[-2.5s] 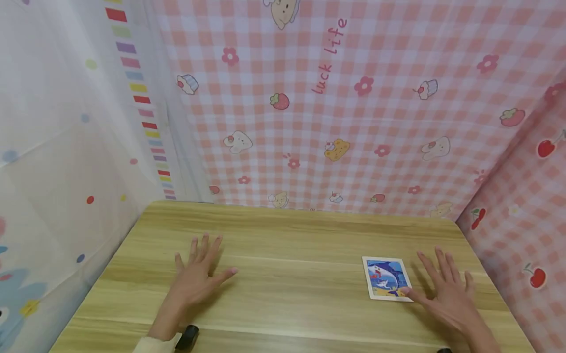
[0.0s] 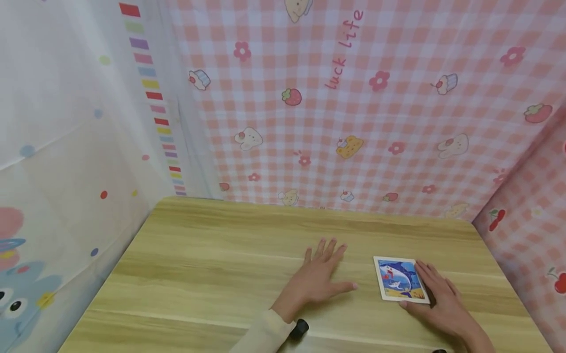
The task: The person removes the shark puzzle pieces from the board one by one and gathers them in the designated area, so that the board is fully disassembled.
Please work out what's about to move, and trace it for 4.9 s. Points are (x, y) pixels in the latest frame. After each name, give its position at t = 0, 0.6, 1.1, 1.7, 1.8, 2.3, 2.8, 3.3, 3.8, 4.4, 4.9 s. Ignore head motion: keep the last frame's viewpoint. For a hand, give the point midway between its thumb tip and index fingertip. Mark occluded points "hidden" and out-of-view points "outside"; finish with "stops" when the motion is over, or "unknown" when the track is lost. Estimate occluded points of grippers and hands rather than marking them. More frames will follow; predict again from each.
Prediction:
white-framed shark puzzle board: (401, 279) (401, 279) (401, 279) (403, 279) (402, 280) (396, 282) (386, 283) (371, 286) (353, 284) (327, 278) (310, 275)
right hand: (400, 275) (400, 274) (401, 274) (401, 274) (400, 275) (396, 277) (385, 280) (371, 282) (354, 280) (330, 274) (315, 272)

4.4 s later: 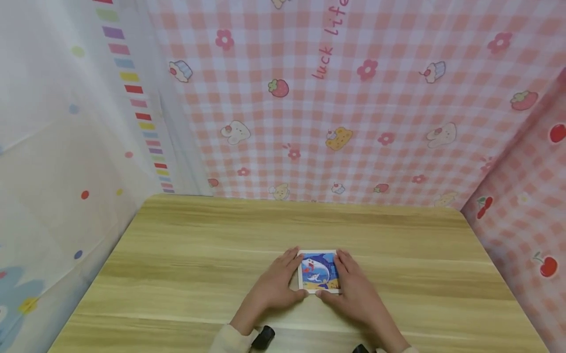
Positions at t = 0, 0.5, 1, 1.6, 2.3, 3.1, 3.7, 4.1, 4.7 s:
white-framed shark puzzle board: (319, 272) (302, 270) (292, 270) stops
light blue corner puzzle piece: (330, 258) (330, 258) (330, 258) (330, 258) (330, 258) (330, 258) (297, 255) (299, 255) (322, 249)
left hand: (303, 267) (287, 266) (278, 267) (284, 269) (291, 273) unknown
right hand: (322, 267) (307, 266) (299, 267) (301, 263) (305, 257) (303, 257) (304, 254) (307, 252) (326, 244)

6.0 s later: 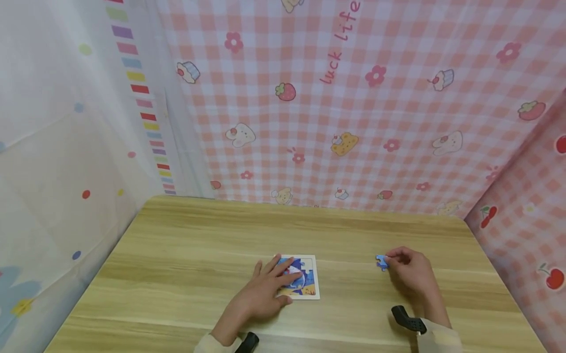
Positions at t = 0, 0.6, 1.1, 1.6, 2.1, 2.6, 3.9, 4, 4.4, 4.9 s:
dark blue shark-fin puzzle piece: (296, 264) (296, 264) (296, 264) (296, 264) (296, 264) (296, 264) (296, 264) (296, 264) (300, 262) (319, 260)
right hand: (380, 255) (381, 258) (376, 255) (355, 253) (328, 257) (306, 261) (298, 259) (297, 257) (302, 258) (321, 255)

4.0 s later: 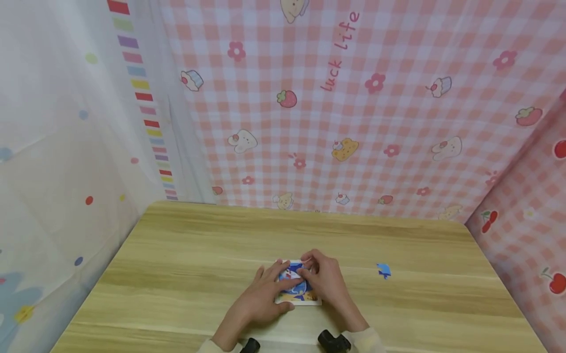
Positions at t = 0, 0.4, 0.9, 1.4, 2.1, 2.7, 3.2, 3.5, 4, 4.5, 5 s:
dark blue shark-fin puzzle piece: (296, 268) (301, 267) (321, 264) (340, 261) (363, 261) (366, 267) stops
right hand: (299, 262) (304, 262) (323, 260) (342, 256) (364, 257) (366, 262) (364, 262) (366, 258) (357, 255) (343, 258) (325, 263)

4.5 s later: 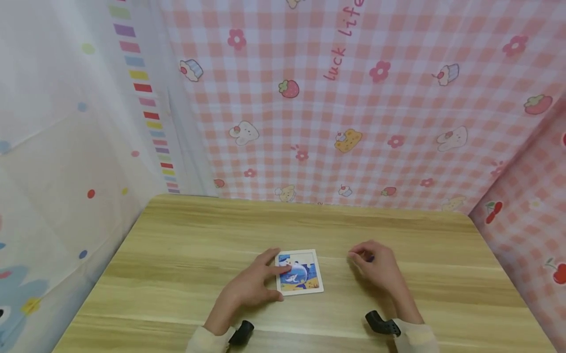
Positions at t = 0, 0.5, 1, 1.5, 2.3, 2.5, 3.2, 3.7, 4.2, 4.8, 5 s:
blue and white shark-nose puzzle piece: (284, 259) (284, 259) (284, 259) (284, 259) (284, 259) (284, 259) (286, 260) (292, 258) (308, 256) (332, 255) (340, 255)
right hand: (345, 251) (328, 256) (306, 258) (290, 258) (288, 259) (289, 259) (289, 260) (293, 255) (307, 253) (330, 251) (337, 250)

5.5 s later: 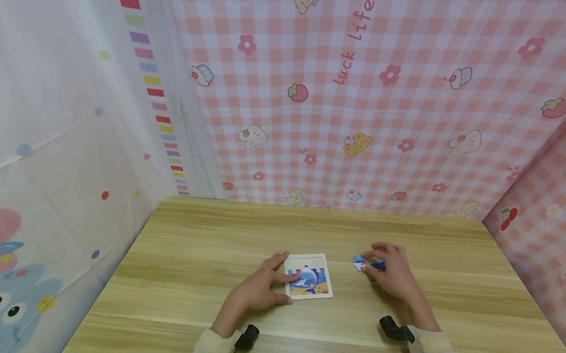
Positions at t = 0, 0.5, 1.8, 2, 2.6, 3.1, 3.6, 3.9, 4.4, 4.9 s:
blue shark-body edge puzzle piece: (320, 276) (320, 276) (320, 276) (320, 276) (320, 276) (320, 276) (320, 276) (319, 277) (319, 275) (332, 267)
right hand: (358, 258) (360, 259) (350, 256) (344, 256) (324, 266) (319, 271) (319, 270) (319, 270) (319, 269) (331, 262)

